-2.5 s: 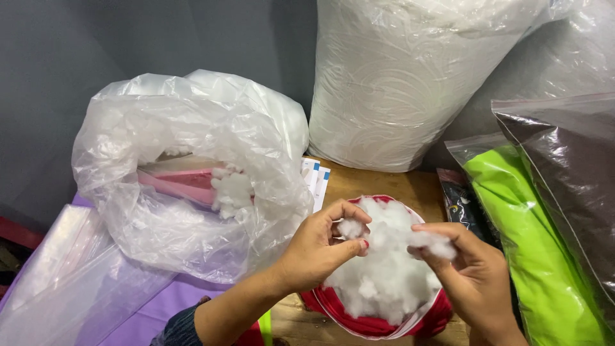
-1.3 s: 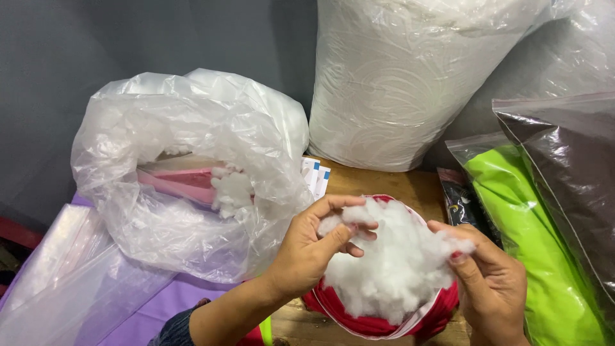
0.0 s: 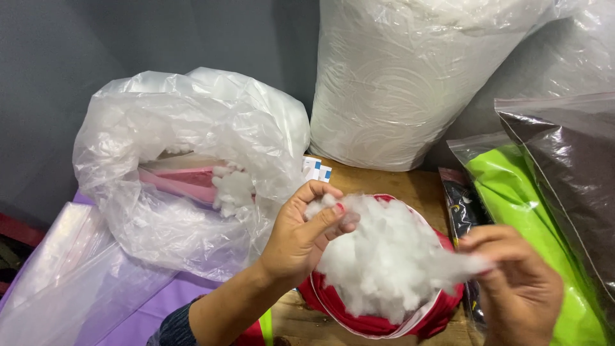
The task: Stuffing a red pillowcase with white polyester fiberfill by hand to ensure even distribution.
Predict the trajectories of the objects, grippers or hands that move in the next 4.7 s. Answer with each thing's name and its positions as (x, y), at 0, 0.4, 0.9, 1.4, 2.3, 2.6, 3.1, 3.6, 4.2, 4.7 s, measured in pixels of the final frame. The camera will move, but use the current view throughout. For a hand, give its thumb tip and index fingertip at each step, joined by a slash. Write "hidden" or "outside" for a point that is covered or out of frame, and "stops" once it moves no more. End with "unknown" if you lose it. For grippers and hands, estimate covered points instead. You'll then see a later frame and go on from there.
small tuft of white fiberfill: (336, 209) (348, 229) (375, 241) (389, 241) hidden hidden hidden hidden hidden hidden
left hand: (341, 209)/(336, 197) (357, 227)/(353, 215) (366, 256)/(384, 207) (356, 244)/(391, 225) (378, 297)/(383, 236) (387, 292)/(384, 221) (414, 275)/(381, 210) (400, 291)/(369, 229) (336, 265)/(365, 218) (357, 275)/(368, 240)
right hand: (483, 266)/(474, 260) (415, 270)/(410, 267) (393, 270)/(398, 231) (428, 249)/(432, 250) (377, 279)/(384, 249) (385, 271)/(387, 238) (378, 235)/(380, 209) (369, 253)/(376, 227) (374, 263)/(375, 225) (372, 286)/(375, 244)

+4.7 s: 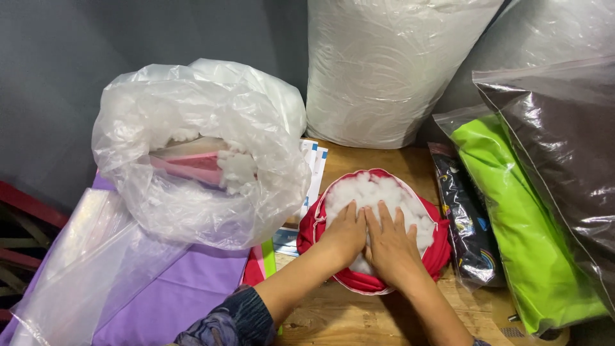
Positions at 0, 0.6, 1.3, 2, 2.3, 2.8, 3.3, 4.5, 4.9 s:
handful of white fiberfill: (236, 170) (236, 170) (236, 170) (236, 170) (236, 170) (236, 170) (236, 170) (223, 164) (241, 165)
left hand: (353, 239)/(362, 208) (338, 236)/(343, 231) (352, 234)/(366, 189) (365, 220)/(361, 201) (361, 213)/(361, 195) (365, 236)/(368, 185) (361, 253)/(366, 201) (219, 175)/(221, 154) (232, 172)/(237, 167)
right hand: (367, 249)/(369, 212) (363, 251)/(366, 222) (375, 235)/(377, 194) (368, 218)/(369, 199) (366, 213)/(368, 197) (383, 232)/(375, 185) (367, 252)/(368, 201) (217, 190)/(207, 163) (243, 180)/(239, 165)

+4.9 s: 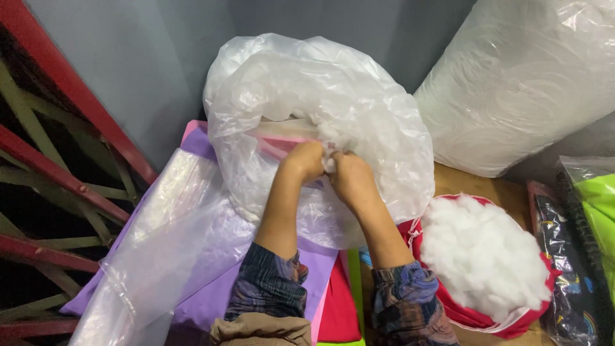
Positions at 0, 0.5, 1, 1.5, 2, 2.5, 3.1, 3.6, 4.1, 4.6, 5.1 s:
handful of white fiberfill: (329, 160) (389, 145) (487, 229) (509, 235) (488, 221) (504, 224) (503, 230) (506, 222) (513, 228) (508, 231) (505, 232)
left hand: (323, 166)/(325, 161) (401, 169)/(399, 114) (491, 242)/(519, 217) (516, 251)/(524, 240) (501, 245)/(514, 236) (532, 241)/(513, 227) (539, 251)/(549, 210) (534, 240)/(525, 226) (537, 241)/(525, 226) (547, 245)/(532, 235) (533, 253)/(540, 228)
right hand: (333, 178)/(332, 161) (392, 157)/(391, 130) (501, 246)/(494, 195) (575, 250)/(572, 244) outside (552, 238)/(554, 235) (529, 248)/(539, 223) (578, 243)/(566, 222) (579, 247)/(580, 246) (567, 254)/(560, 250) (553, 260)/(553, 244)

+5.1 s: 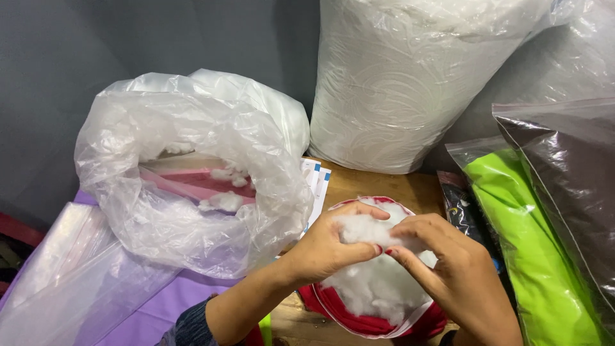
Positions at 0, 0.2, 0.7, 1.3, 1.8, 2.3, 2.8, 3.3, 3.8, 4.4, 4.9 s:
handful of white fiberfill: (365, 231) (362, 232) (364, 235) (344, 223) (338, 225) (359, 270) (343, 228) (367, 235) (370, 235) (371, 244) (364, 220)
left hand: (378, 249)/(386, 222) (381, 253)/(387, 230) (384, 253)/(390, 230) (372, 231)/(363, 236) (372, 235)/(372, 229) (357, 278)/(350, 272) (366, 249)/(375, 218) (372, 256)/(390, 217) (384, 250)/(390, 221) (384, 261)/(397, 227) (375, 232)/(368, 209)
right hand: (393, 254)/(393, 237) (415, 242)/(415, 240) (406, 247)/(404, 243) (401, 259)/(403, 232) (424, 252)/(420, 244) (371, 275)/(379, 276) (436, 252)/(425, 232) (399, 268)/(401, 233) (413, 248)/(408, 246) (412, 243)/(408, 245) (384, 268)/(391, 241)

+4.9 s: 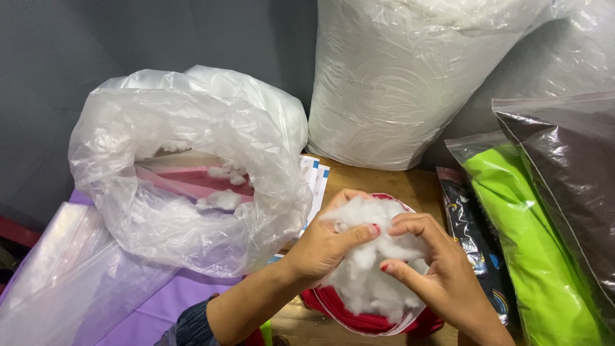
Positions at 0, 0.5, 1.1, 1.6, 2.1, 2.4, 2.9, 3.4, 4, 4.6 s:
handful of white fiberfill: (363, 217) (365, 224) (370, 237) (356, 234) (364, 251) (355, 245) (326, 212) (348, 246) (350, 231) (368, 240)
left hand: (375, 229)/(367, 205) (375, 243)/(364, 220) (389, 258)/(390, 226) (382, 251)/(379, 239) (394, 273)/(363, 267) (391, 268)/(350, 261) (361, 227)/(353, 225) (366, 261)/(371, 247) (376, 248)/(371, 232) (386, 267)/(380, 233)
right hand: (384, 265)/(390, 238) (424, 241)/(424, 235) (399, 251)/(399, 248) (440, 235)/(431, 231) (407, 258)/(407, 253) (426, 243)/(426, 240) (516, 205)/(533, 203) (385, 265)/(386, 258) (415, 243)/(407, 222) (396, 260)/(395, 252)

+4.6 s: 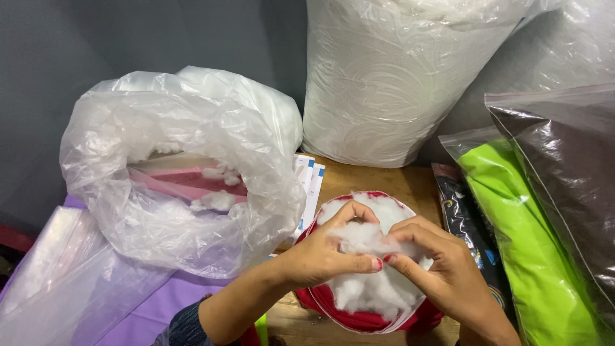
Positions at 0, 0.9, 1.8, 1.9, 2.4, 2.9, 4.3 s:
handful of white fiberfill: (361, 238) (336, 221) (339, 224) (341, 225) (346, 231) (349, 242) (339, 230)
left hand: (378, 265)/(373, 231) (368, 236)/(364, 223) (373, 234)/(362, 234) (375, 235)/(365, 234) (373, 245)/(379, 235) (379, 259)/(381, 251) (333, 241)/(348, 221)
right hand: (390, 257)/(388, 250) (448, 239)/(450, 226) (431, 247)/(415, 228) (428, 250)/(419, 234) (435, 240)/(430, 239) (439, 228)/(441, 219) (355, 267)/(350, 247)

